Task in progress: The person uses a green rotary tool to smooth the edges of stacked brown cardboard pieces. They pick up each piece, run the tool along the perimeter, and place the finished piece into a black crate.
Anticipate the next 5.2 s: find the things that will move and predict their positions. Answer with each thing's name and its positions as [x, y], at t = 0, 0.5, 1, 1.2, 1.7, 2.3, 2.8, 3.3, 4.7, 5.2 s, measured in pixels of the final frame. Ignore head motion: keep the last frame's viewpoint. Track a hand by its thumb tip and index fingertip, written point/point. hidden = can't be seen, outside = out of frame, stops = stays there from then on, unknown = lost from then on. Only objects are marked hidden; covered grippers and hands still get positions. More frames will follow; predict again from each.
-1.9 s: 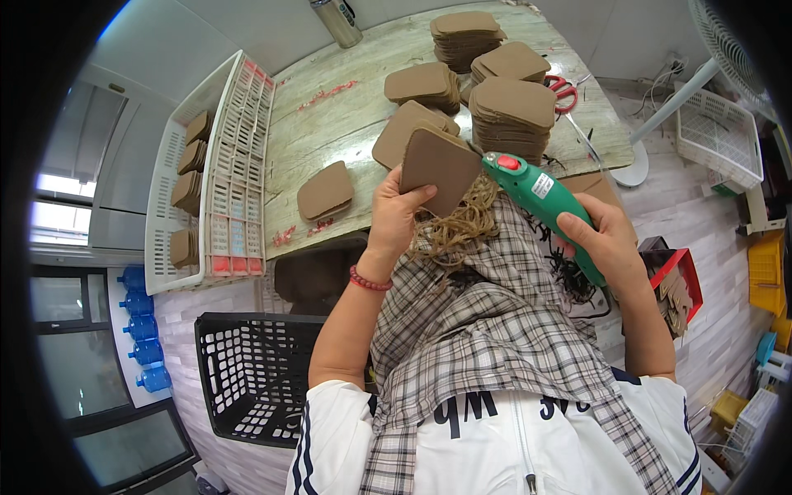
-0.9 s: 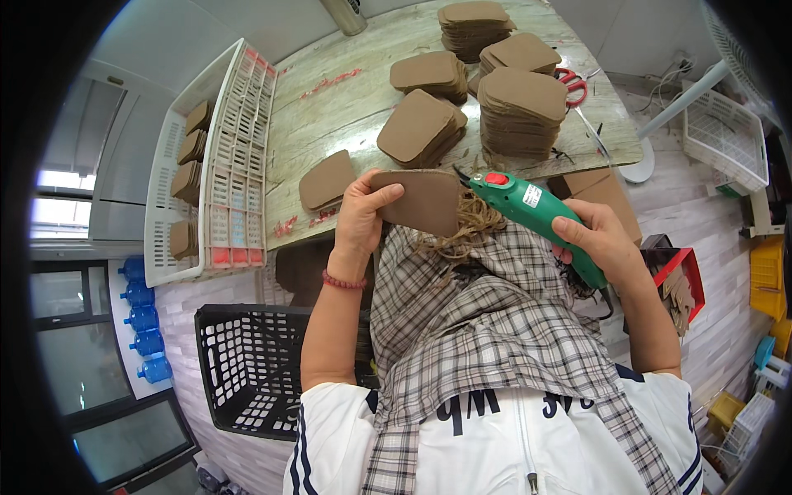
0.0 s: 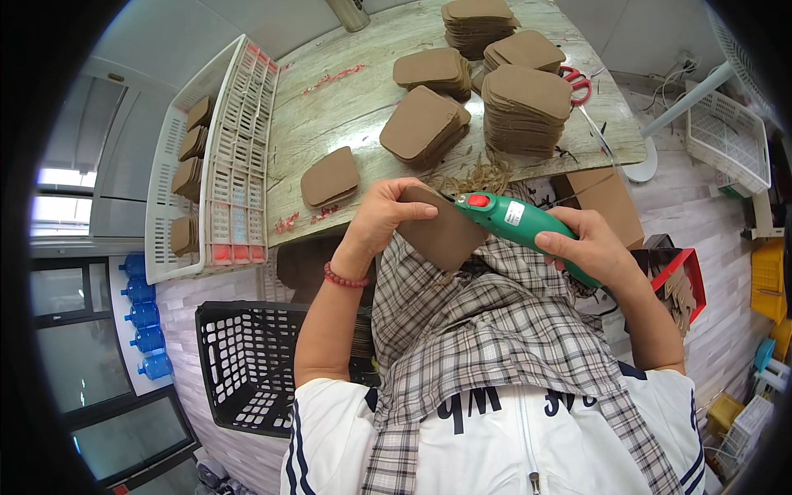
green electric cutter: [520, 223] [501, 214] [520, 215] [523, 215] [528, 210] [528, 185] [531, 179] [537, 161] [528, 213] [516, 222]
brown cardboard piece: [441, 228] [421, 223] [326, 177] stops
brown cardboard piece: [418, 121] [418, 121] [418, 121] [418, 121] [430, 123] [404, 112] [429, 119] [454, 142] [423, 211] [424, 217]
left hand: [434, 212]/[435, 199] [402, 204]/[403, 178] [391, 141]/[362, 119] [419, 142]/[389, 118] [411, 138]/[393, 127] [413, 127]/[401, 112] [440, 135]/[415, 113] [460, 162]/[447, 138] [408, 203]/[405, 186] [410, 194]/[408, 187]
right hand: [538, 239]/[538, 240] [516, 230]/[514, 232] [534, 233]/[531, 232] [535, 234]/[532, 233] [537, 229]/[535, 230] [541, 210]/[536, 208] [542, 201]/[535, 201] [550, 184]/[543, 187] [544, 228]/[541, 231] [532, 237]/[532, 240]

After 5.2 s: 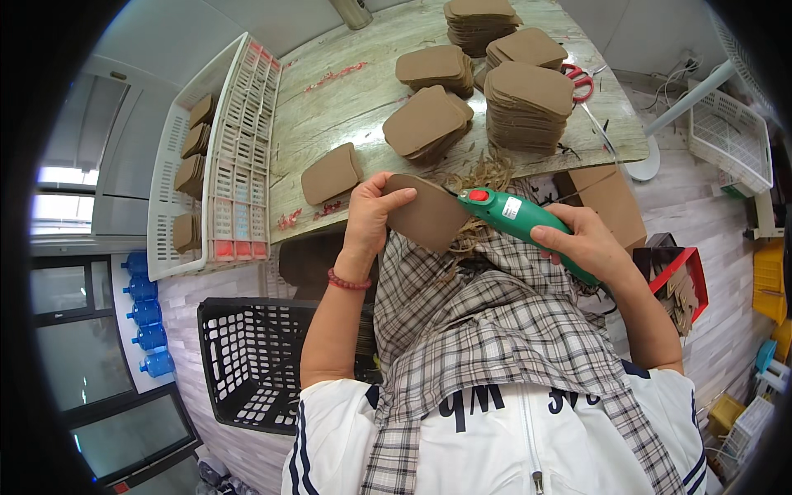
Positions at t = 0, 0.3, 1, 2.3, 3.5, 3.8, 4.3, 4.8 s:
green electric cutter: [517, 218] [511, 217] [518, 206] [526, 184] [548, 197] [534, 200] [529, 203] [522, 212]
brown cardboard piece: [426, 213] [439, 228] [330, 171] stops
brown cardboard piece: [421, 120] [421, 120] [421, 120] [407, 124] [444, 173] [457, 194] [423, 200] [426, 207]
left hand: [412, 190]/[409, 183] [430, 204]/[429, 194] [314, 161]/[295, 149] [418, 135]/[405, 120] [435, 189]/[437, 159] [443, 209]/[448, 176] [413, 194]/[404, 169] [414, 186]/[408, 175]
right hand: [534, 233]/[533, 236] [525, 231]/[525, 234] [530, 221]/[529, 227] [538, 205]/[534, 207] [561, 215]/[557, 215] [547, 218]/[546, 217] [544, 217]/[542, 225] [536, 226]/[536, 230]

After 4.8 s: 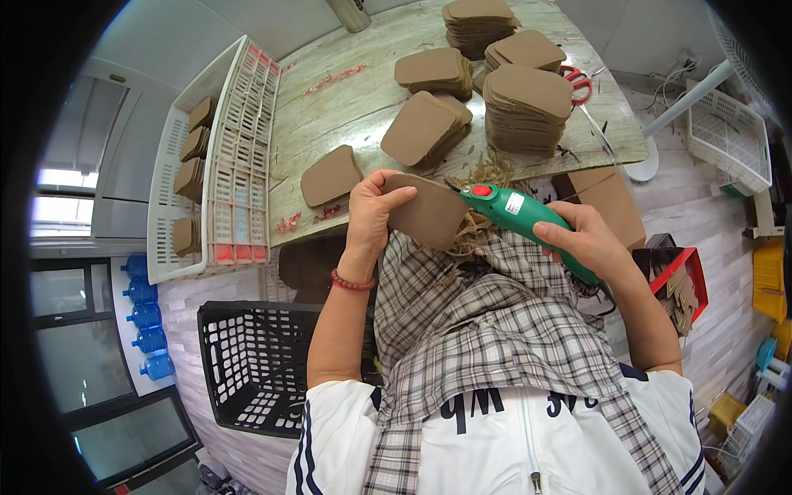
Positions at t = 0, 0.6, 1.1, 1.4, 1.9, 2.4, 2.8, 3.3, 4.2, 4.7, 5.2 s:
green electric cutter: [521, 215] [488, 208] [528, 208] [525, 210] [524, 201] [525, 186] [525, 181] [532, 167] [533, 204] [528, 210] [519, 225]
brown cardboard piece: [426, 212] [439, 242] [327, 175] stops
brown cardboard piece: [417, 127] [417, 127] [417, 127] [417, 127] [409, 124] [410, 120] [431, 129] [447, 147] [451, 196] [427, 209] [420, 222]
left hand: [413, 189]/[407, 178] [430, 210]/[426, 171] [325, 160]/[304, 146] [412, 144]/[384, 124] [410, 135]/[396, 131] [420, 130]/[408, 115] [442, 143]/[429, 124] [462, 164]/[447, 141] [442, 212]/[444, 179] [416, 206]/[413, 192] [411, 200]/[408, 192]
right hand: [535, 229]/[536, 233] [505, 222]/[506, 225] [538, 224]/[537, 228] [535, 226]/[536, 230] [534, 220]/[533, 222] [534, 208]/[531, 206] [533, 201]/[530, 201] [540, 188]/[533, 189] [545, 226]/[544, 221] [543, 224]/[539, 230] [535, 237]/[535, 242]

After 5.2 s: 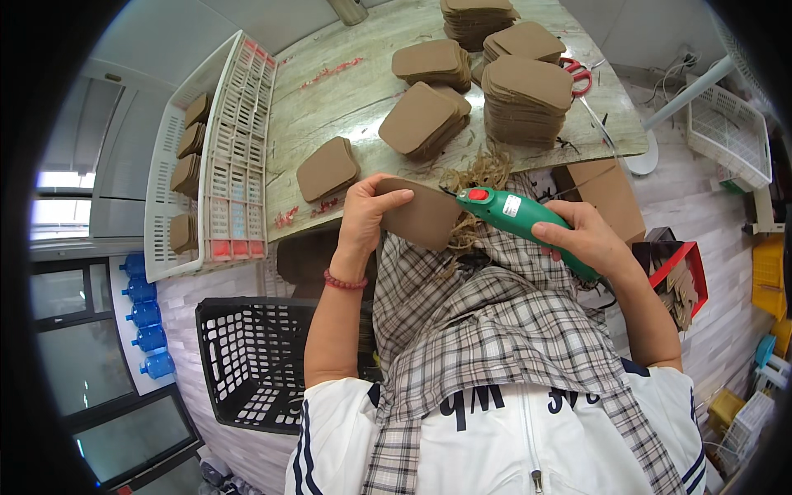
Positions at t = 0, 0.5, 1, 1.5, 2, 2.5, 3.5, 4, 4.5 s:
green electric cutter: [519, 217] [510, 218] [512, 200] [520, 204] [528, 194] [521, 179] [546, 173] [532, 192] [529, 199]
brown cardboard piece: [418, 214] [437, 228] [338, 175] [324, 168] stops
brown cardboard piece: [416, 118] [416, 118] [416, 118] [416, 118] [406, 113] [404, 114] [441, 152] [452, 187] [414, 191]
left hand: [409, 192]/[406, 184] [434, 209]/[431, 198] [331, 167]/[325, 151] [403, 135]/[379, 114] [406, 126]/[393, 121] [416, 128]/[403, 112] [439, 168]/[434, 145] [440, 201]/[445, 173] [406, 181]/[403, 170]
right hand: [535, 229]/[535, 234] [526, 230]/[527, 234] [525, 215]/[524, 222] [532, 220]/[530, 223] [537, 212]/[535, 215] [532, 199]/[529, 200] [559, 189]/[551, 192] [544, 212]/[544, 210] [544, 211]/[542, 217]

